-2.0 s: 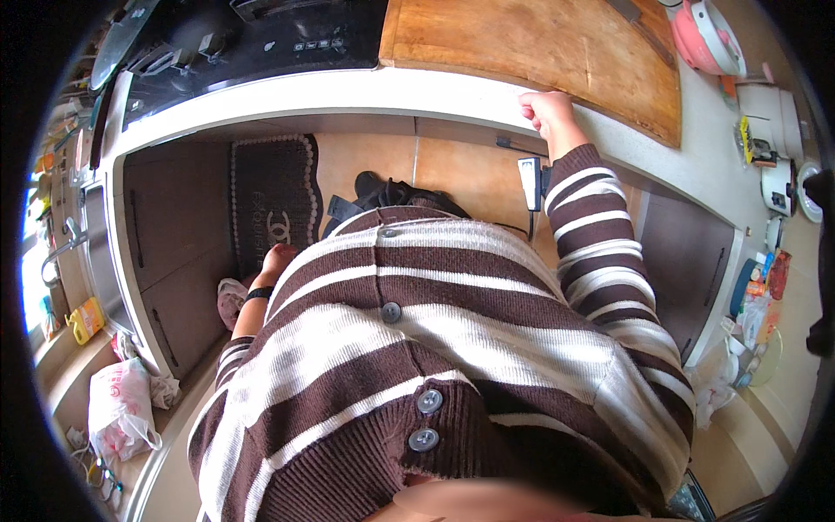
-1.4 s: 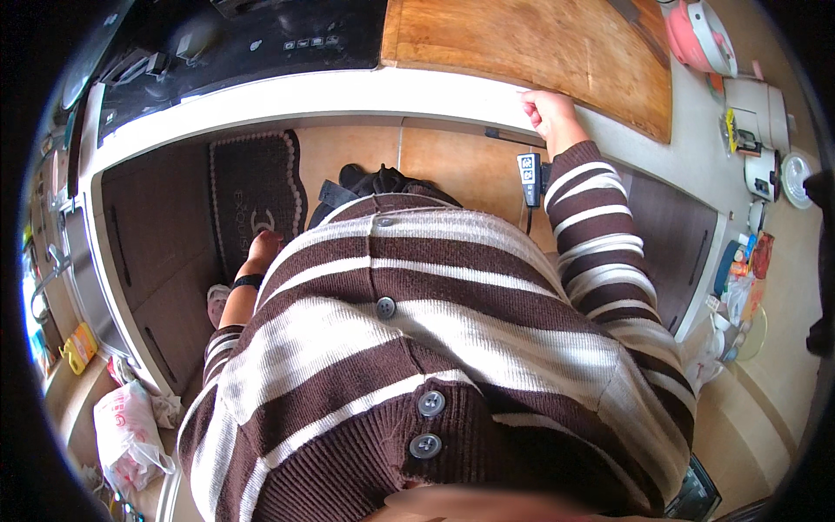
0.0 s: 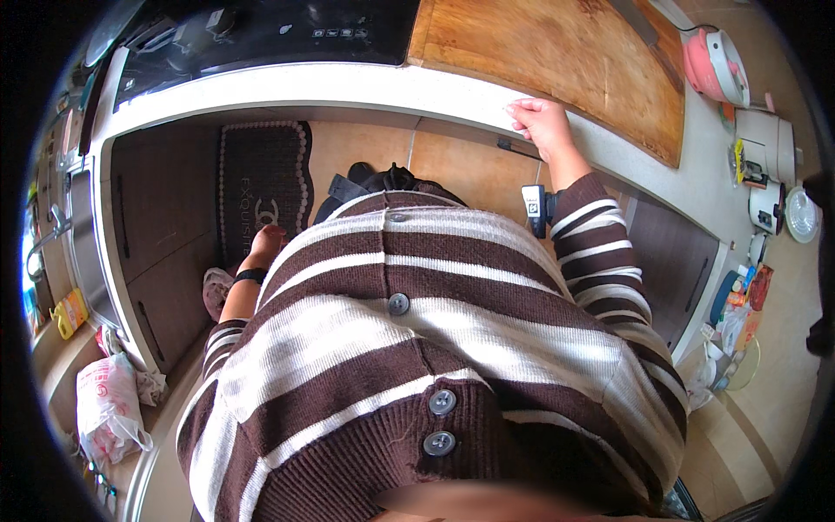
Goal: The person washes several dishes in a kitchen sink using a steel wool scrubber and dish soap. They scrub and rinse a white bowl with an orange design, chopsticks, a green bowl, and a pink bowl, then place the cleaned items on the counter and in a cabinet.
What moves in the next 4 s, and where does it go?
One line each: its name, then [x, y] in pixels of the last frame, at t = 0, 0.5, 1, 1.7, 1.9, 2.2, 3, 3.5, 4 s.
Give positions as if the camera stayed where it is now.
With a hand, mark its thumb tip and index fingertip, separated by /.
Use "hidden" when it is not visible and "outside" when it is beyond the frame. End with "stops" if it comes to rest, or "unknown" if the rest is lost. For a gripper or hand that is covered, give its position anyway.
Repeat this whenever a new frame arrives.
left hand: [277, 232]/[283, 227] [276, 229]/[284, 227] [276, 235]/[284, 230] [276, 237]/[283, 234] [276, 236]/[283, 233] [277, 236]/[281, 235] [273, 258]/[278, 255] [282, 256]/[290, 252] [284, 248]/[288, 241]
right hand: [504, 108]/[505, 109] [472, 91]/[471, 89] [489, 102]/[486, 99] [502, 111]/[500, 106] [499, 111]/[498, 105] [486, 111]/[486, 107] [506, 102]/[508, 102] [561, 120]/[561, 117] [444, 119]/[442, 124]

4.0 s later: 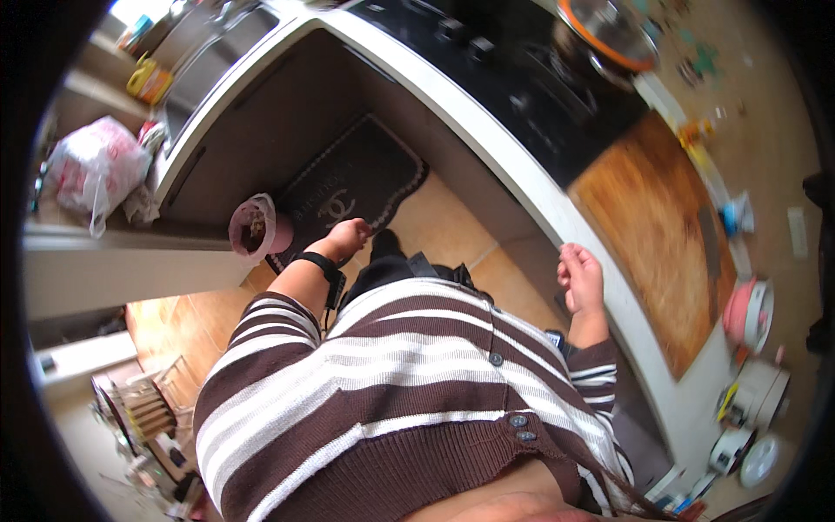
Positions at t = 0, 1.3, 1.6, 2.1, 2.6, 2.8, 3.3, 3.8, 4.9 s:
left hand: [363, 236]/[369, 234] [186, 66]/[189, 62] [196, 52]/[200, 47] [205, 57]/[213, 52] [203, 55]/[207, 50] [207, 48]/[211, 47] [209, 44]/[223, 40] [203, 45]/[216, 42] [218, 98]/[223, 99]
right hand: [567, 247]/[561, 249] [228, 12]/[231, 14] [240, 16]/[243, 16] [206, 46]/[208, 48] [205, 48]/[207, 49] [208, 49]/[211, 49] [204, 43]/[202, 49] [200, 44]/[199, 49] [250, 67]/[251, 69]

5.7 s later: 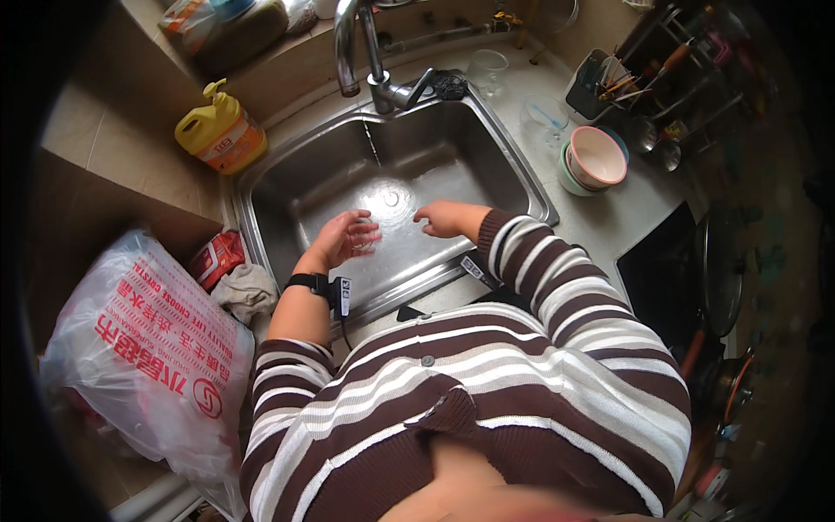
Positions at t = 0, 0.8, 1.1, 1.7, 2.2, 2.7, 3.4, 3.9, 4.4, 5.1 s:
clear plastic wrapper with blue strip: [547, 120] [547, 120] [547, 120] [545, 118] [544, 121] [507, 156] [423, 240] [336, 401] hidden hidden
left hand: [351, 258]/[353, 246] [383, 250]/[382, 240] [383, 263]/[381, 253] [393, 256]/[390, 247] [392, 264]/[389, 256] [392, 264]/[387, 257] [324, 326]/[321, 312] [387, 451]/[387, 447] [410, 440]/[411, 439] [447, 492]/[448, 489]
right hand: [425, 233]/[416, 221] [485, 182]/[460, 172] [553, 91]/[559, 95] [538, 102]/[540, 110] [548, 122]/[560, 126] [554, 117]/[561, 123] [453, 245]/[451, 233] [342, 396]/[332, 385] [368, 220]/[353, 205] [348, 464]/[338, 462]

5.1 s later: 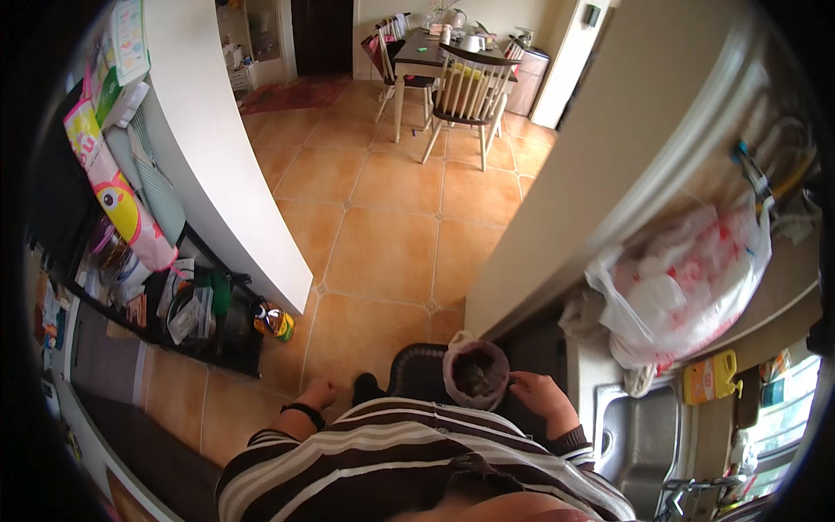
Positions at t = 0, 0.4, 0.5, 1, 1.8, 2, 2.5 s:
left hand: [334, 387]/[334, 387] [284, 313]/[284, 315] [293, 291]/[294, 293] [302, 185]/[304, 187] [368, 88]/[369, 90] [368, 83]/[369, 84] [376, 64]/[379, 65]
right hand: [513, 385]/[513, 372] [420, 272]/[420, 265] [414, 248]/[415, 244] [410, 115]/[410, 114] [417, 67]/[420, 64] [419, 65]/[425, 62] [447, 69]/[461, 69]

